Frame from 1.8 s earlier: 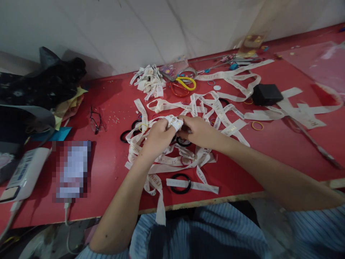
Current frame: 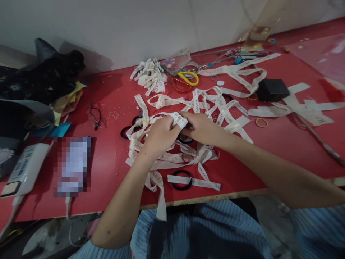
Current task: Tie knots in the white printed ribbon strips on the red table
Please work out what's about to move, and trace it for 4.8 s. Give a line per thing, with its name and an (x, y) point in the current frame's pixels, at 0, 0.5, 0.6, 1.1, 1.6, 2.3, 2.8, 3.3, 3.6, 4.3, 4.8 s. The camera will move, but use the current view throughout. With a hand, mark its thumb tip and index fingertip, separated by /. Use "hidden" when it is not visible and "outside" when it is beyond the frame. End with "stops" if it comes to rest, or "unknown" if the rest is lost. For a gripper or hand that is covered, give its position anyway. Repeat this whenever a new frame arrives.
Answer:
white printed ribbon bow: (181, 121) (181, 121) (181, 121) (181, 121) (180, 121) (179, 119) (167, 114) (167, 115) (163, 115) (168, 112) (166, 111)
left hand: (181, 122)/(173, 129) (180, 122)/(173, 129) (181, 122)/(173, 129) (180, 122)/(173, 129) (181, 122)/(173, 130) (180, 120)/(174, 128) (175, 109)/(169, 120) (178, 106)/(171, 121) (168, 96)/(167, 113) (174, 109)/(170, 119) (173, 106)/(171, 121)
right hand: (183, 129)/(178, 125) (182, 130)/(177, 124) (182, 130)/(177, 124) (182, 130)/(177, 124) (183, 129)/(178, 125) (182, 129)/(177, 125) (181, 142)/(174, 144) (175, 131)/(173, 123) (180, 130)/(178, 128) (192, 100)/(188, 93) (184, 114)/(181, 110)

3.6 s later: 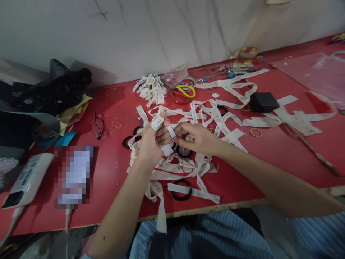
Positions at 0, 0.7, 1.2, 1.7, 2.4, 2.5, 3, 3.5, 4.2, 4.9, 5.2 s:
left hand: (167, 112)/(166, 126) (173, 121)/(169, 130) (171, 118)/(170, 132) (171, 117)/(171, 128) (176, 123)/(172, 131) (176, 122)/(172, 129) (172, 117)/(175, 125) (172, 116)/(175, 127) (176, 122)/(177, 131) (174, 126)/(175, 130) (174, 121)/(177, 130)
right hand: (178, 140)/(177, 138) (189, 115)/(185, 108) (181, 127)/(179, 123) (177, 132)/(168, 134) (175, 132)/(172, 134) (174, 132)/(170, 134) (175, 132)/(171, 125) (176, 127)/(178, 124) (176, 124)/(174, 120) (172, 133)/(167, 132) (175, 134)/(167, 132)

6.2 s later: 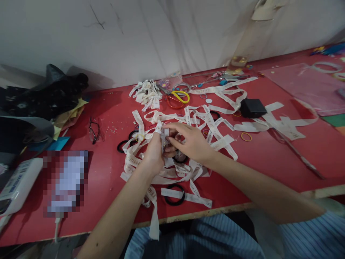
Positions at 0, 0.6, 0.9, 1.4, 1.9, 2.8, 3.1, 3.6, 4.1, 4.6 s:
left hand: (168, 128)/(172, 136) (169, 125)/(171, 136) (171, 129)/(166, 139) (170, 131)/(166, 140) (170, 132)/(168, 139) (168, 123)/(170, 134) (173, 124)/(173, 139) (171, 127)/(177, 137) (171, 129)/(175, 129) (175, 129)/(180, 123)
right hand: (170, 137)/(161, 129) (169, 139)/(163, 135) (169, 139)/(168, 141) (171, 135)/(165, 137) (170, 133)/(166, 135) (171, 137)/(163, 135) (176, 139)/(167, 135) (174, 136)/(165, 138) (173, 136)/(166, 134) (175, 133)/(182, 136)

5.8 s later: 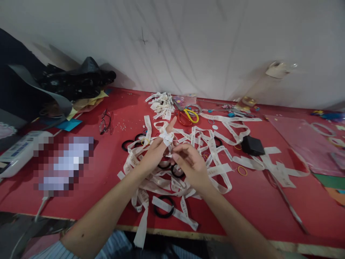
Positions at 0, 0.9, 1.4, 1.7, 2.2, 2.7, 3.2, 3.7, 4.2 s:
white printed ribbon bow: (167, 138) (173, 144) (173, 143) (175, 144) (172, 142) (175, 145) (174, 144) (174, 145) (178, 150)
left hand: (173, 136)/(177, 142) (176, 145)/(182, 132) (178, 143)/(183, 132) (181, 143)/(187, 133) (177, 141)/(182, 129) (180, 145)/(186, 132) (179, 145)/(185, 132) (181, 144)/(184, 130) (180, 151)/(187, 139)
right hand: (175, 155)/(175, 152) (180, 154)/(178, 158) (179, 155)/(179, 157) (181, 154)/(182, 156) (175, 155)/(176, 153) (175, 152)/(175, 154) (176, 155)/(176, 154) (181, 147)/(180, 139) (183, 146)/(181, 147)

